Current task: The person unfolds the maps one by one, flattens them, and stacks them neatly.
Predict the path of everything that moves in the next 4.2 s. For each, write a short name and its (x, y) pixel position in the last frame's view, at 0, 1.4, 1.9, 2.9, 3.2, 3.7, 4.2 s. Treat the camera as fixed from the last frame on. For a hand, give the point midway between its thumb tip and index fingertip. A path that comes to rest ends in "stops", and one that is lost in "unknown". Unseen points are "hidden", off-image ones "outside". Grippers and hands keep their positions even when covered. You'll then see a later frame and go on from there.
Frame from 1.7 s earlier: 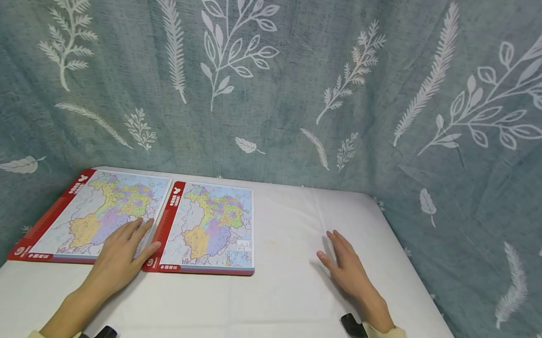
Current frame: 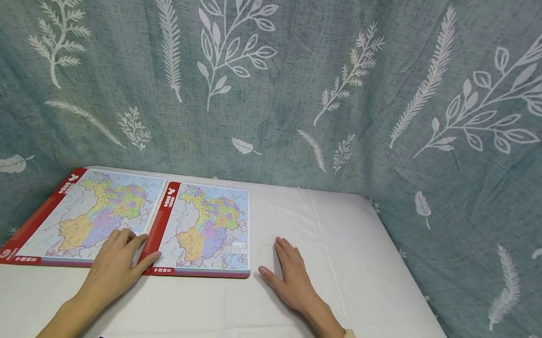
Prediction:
red-edged folding China map: (201, 229) (202, 228) (202, 228) (209, 225) (212, 224) (217, 223) (221, 222)
right hand: (275, 251) (253, 258) (254, 266) (269, 259) (274, 258) (282, 258) (288, 257)

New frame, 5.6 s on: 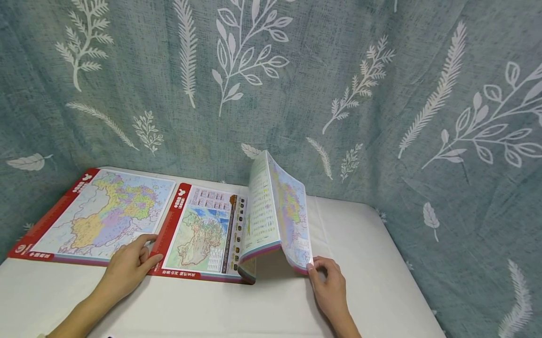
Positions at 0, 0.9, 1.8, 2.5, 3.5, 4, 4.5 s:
red-edged folding China map: (240, 226) (247, 227) (250, 228) (250, 228) (254, 229) (258, 228) (260, 230)
right hand: (315, 263) (327, 263) (333, 263) (334, 263) (343, 264) (352, 265) (359, 265)

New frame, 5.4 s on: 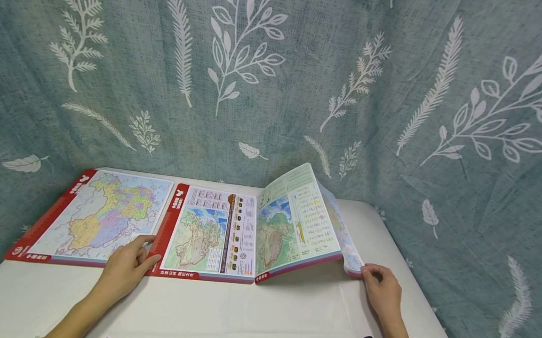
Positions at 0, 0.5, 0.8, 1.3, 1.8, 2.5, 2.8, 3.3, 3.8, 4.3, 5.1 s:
red-edged folding China map: (263, 230) (265, 231) (265, 231) (268, 232) (271, 232) (273, 234) (274, 234) stops
right hand: (369, 264) (374, 265) (377, 265) (383, 266) (392, 266) (399, 266) (401, 266) (406, 267) (413, 269) (417, 271) (415, 273)

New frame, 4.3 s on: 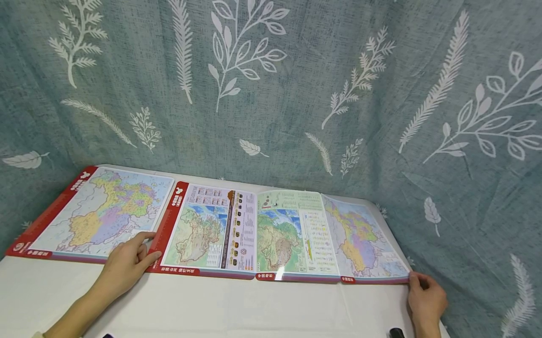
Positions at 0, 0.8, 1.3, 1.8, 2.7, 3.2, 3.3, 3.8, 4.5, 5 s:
left hand: (170, 241) (170, 239) (168, 237) (164, 239) (163, 238) (162, 238) stops
right hand: (418, 270) (416, 271) (405, 266) (392, 261) (357, 253) (344, 251) (340, 250) (321, 245) (292, 241) (275, 241)

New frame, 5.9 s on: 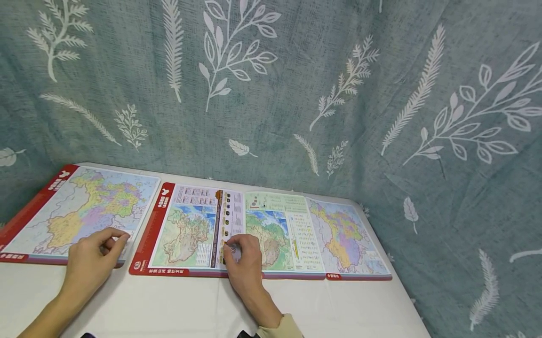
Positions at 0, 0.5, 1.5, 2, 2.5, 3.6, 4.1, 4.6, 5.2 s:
left hand: (139, 234) (134, 232) (122, 228) (115, 227) (107, 226) (78, 224) (65, 223) (47, 224) (34, 227)
right hand: (236, 242) (223, 242) (212, 243) (206, 245) (198, 247) (185, 251) (177, 253) (167, 254) (157, 256)

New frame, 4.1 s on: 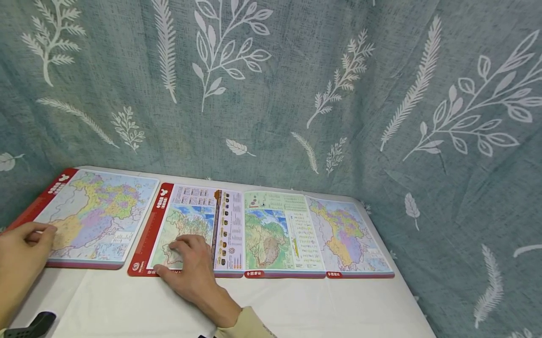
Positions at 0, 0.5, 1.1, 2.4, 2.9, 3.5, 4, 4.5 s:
red-edged folding China map: (77, 218) (77, 218) (77, 218) (79, 216) (80, 217) (88, 219) (102, 219) (112, 220)
left hand: (64, 225) (47, 228) (34, 230) (19, 234) (20, 237) (31, 239) (48, 236) (60, 236)
right hand: (175, 253) (165, 255) (155, 258) (134, 261) (133, 257) (144, 249) (159, 252) (167, 256)

